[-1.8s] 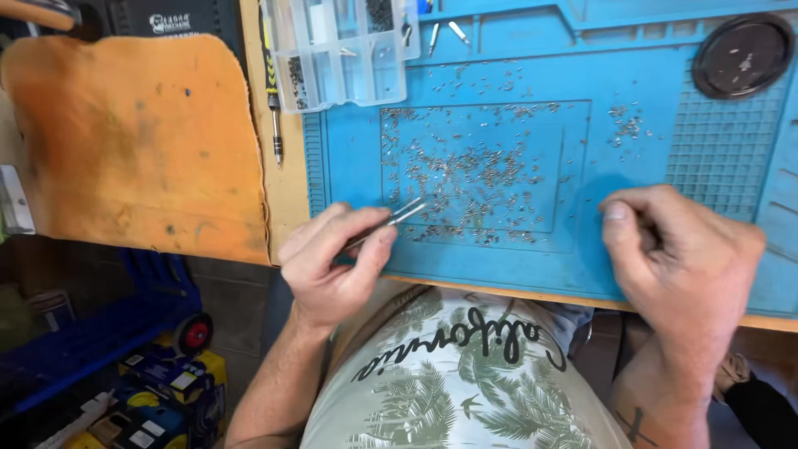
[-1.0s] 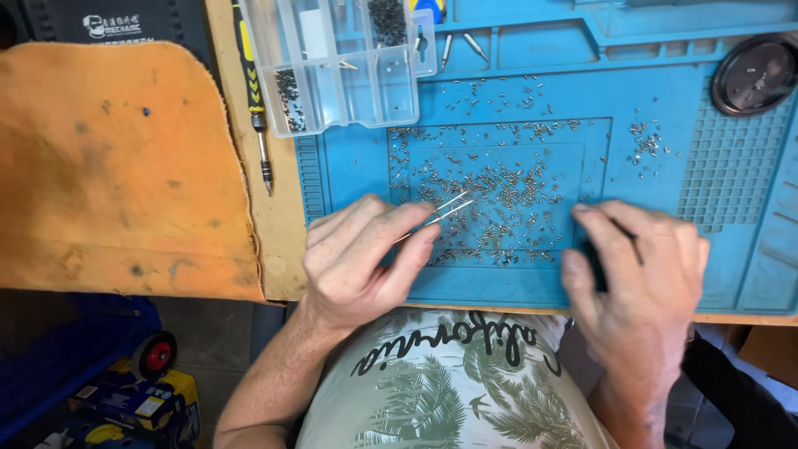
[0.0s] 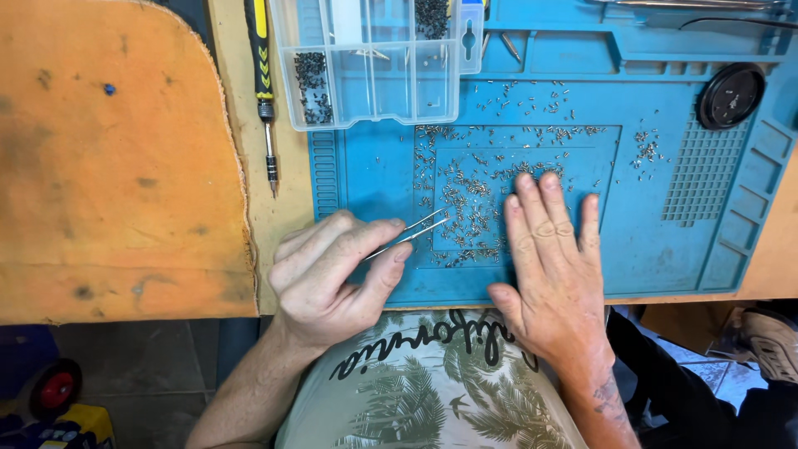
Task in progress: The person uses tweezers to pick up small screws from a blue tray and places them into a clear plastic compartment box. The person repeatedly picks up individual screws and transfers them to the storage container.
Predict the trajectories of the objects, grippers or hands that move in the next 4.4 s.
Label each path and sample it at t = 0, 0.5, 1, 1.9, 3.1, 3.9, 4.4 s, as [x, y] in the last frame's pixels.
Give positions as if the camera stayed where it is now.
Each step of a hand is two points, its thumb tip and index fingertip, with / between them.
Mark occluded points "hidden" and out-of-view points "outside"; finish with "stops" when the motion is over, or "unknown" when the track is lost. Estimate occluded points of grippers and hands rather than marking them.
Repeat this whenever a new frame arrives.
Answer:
curved metal tweezers: [399, 238] [481, 211] [451, 209] [518, 278] [500, 262] [404, 59] [435, 253]
left hand: [406, 242]/[394, 229] [491, 212]/[483, 199] [457, 214]/[438, 202] [519, 280]/[513, 273] [489, 263]/[491, 269] [399, 55]/[400, 77] [440, 262]/[434, 245]
right hand: [489, 296]/[507, 199] [594, 286]/[609, 208] [605, 260]/[618, 209] [610, 258]/[600, 227] [546, 237]/[543, 228] [588, 233]/[604, 225] [610, 235]/[622, 228]

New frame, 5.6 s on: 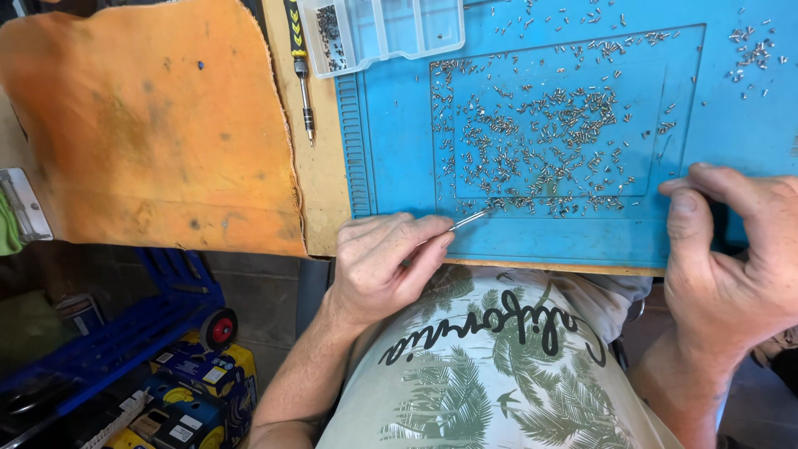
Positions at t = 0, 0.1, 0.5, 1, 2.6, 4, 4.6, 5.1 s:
curved metal tweezers: [446, 229] [440, 228] [406, 168] outside [419, 236] [326, 127] outside [481, 246]
left hand: [449, 231]/[445, 227] [444, 231]/[439, 225] [394, 171]/[402, 170] outside [419, 235]/[417, 229] [318, 131]/[336, 133] outside [488, 251]/[483, 235]
right hand: [695, 172]/[697, 175] [697, 173]/[697, 176] [689, 182]/[692, 178] [685, 173]/[680, 179] [690, 181]/[694, 181] unknown

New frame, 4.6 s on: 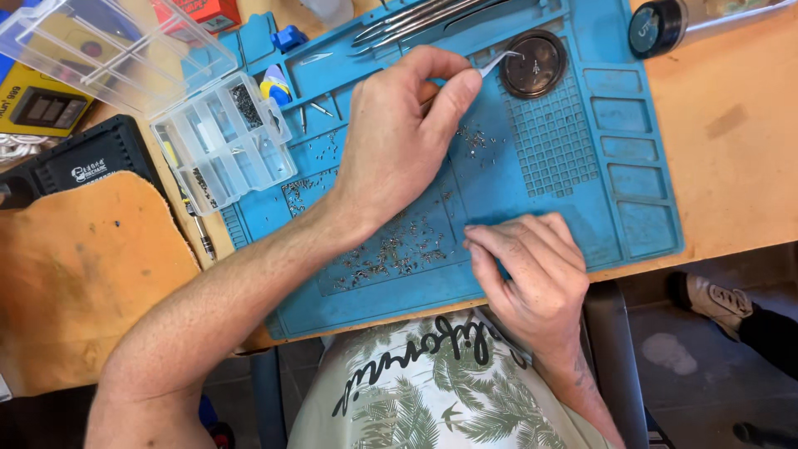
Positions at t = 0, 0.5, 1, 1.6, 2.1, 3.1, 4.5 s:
curved metal tweezers: [474, 76] [336, 320] [360, 299] [355, 301] [320, 300] [347, 301] [179, 169]
left hand: [468, 81]/[467, 93] [341, 323]/[337, 310] [360, 304]/[357, 294] [355, 306]/[351, 298] [319, 301]/[318, 290] [349, 303]/[343, 296] [194, 176]/[188, 164]
right hand: [471, 235]/[467, 235] [463, 222]/[460, 232] [465, 222]/[461, 232] [468, 221]/[463, 233] [470, 221]/[464, 233] [468, 223]/[463, 232] [455, 227]/[454, 239]

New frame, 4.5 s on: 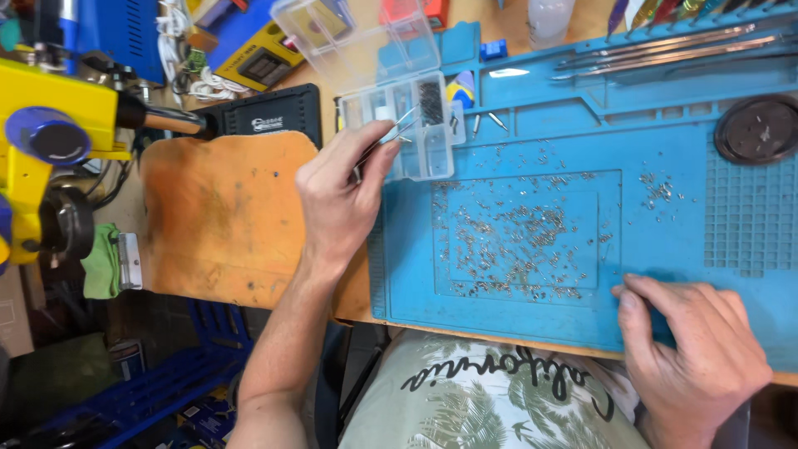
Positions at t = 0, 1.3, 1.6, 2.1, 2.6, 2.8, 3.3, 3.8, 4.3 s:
curved metal tweezers: [385, 138] [516, 305] [538, 275] [663, 183] [506, 301] [509, 301] [515, 300] [519, 300] [512, 309]
left hand: [396, 148]/[393, 135] [514, 311]/[512, 300] [539, 281]/[541, 271] [660, 193]/[667, 174] [507, 306]/[504, 296] [510, 304]/[507, 296] [513, 305]/[512, 295] [520, 306]/[516, 295] [509, 315]/[506, 305]
right hand: [635, 270]/[628, 283] [643, 273]/[636, 280] [647, 272]/[648, 279] [654, 280]/[648, 286] [639, 269]/[633, 280] [640, 269]/[635, 279] [641, 274]/[633, 281] stops

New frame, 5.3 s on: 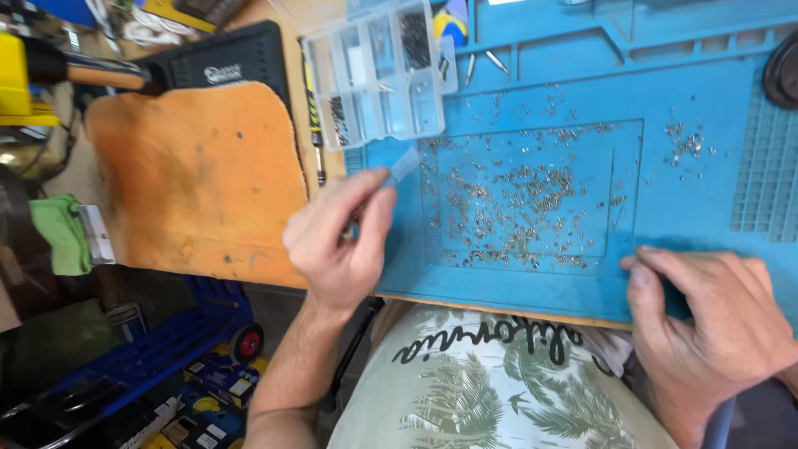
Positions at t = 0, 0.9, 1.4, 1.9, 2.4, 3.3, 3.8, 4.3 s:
curved metal tweezers: [384, 185] [440, 272] [380, 179] [402, 237] [423, 273] [390, 269] [365, 209] [367, 85]
tiny black screw: hidden hidden hidden hidden hidden [441, 267] [385, 161] [394, 42]
left hand: [389, 187]/[388, 179] [438, 274]/[438, 270] [378, 182]/[382, 180] [399, 231]/[398, 225] [423, 277]/[421, 270] [386, 271]/[393, 259] [359, 210]/[375, 210] [356, 99]/[366, 93]
right hand: [650, 244]/[643, 251] [643, 243]/[642, 252] [644, 239]/[641, 249] [658, 242]/[655, 249] [657, 244]/[659, 248] [670, 248]/[672, 249] [670, 253]/[674, 242] [667, 251]/[666, 250]

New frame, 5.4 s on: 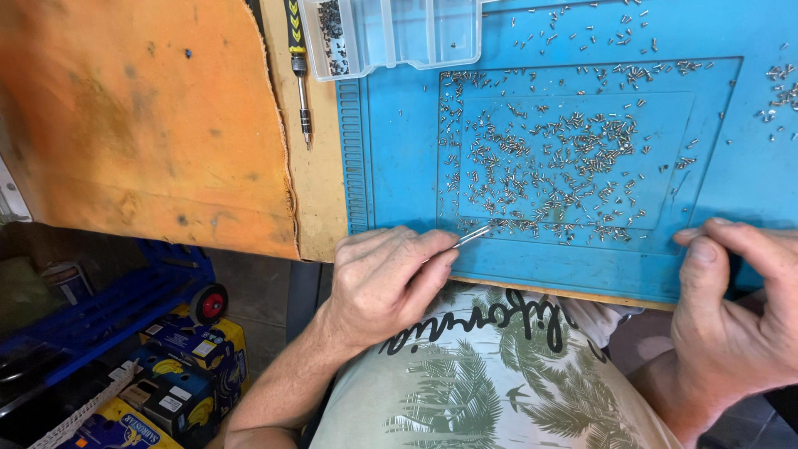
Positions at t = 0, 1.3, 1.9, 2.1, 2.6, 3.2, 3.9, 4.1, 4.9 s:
curved metal tweezers: [453, 246] [303, 125] [455, 248] [457, 246] [430, 242] [425, 244] [415, 231] [412, 229] [342, 165]
tiny dark screw: hidden hidden hidden hidden hidden hidden [460, 194] [452, 173] hidden
left hand: [453, 251]/[447, 241] [297, 142]/[305, 128] [453, 256]/[452, 242] [454, 252]/[453, 240] [432, 250]/[431, 239] [424, 250]/[425, 242] [402, 229]/[416, 229] [405, 225]/[413, 233] [346, 186]/[339, 168]

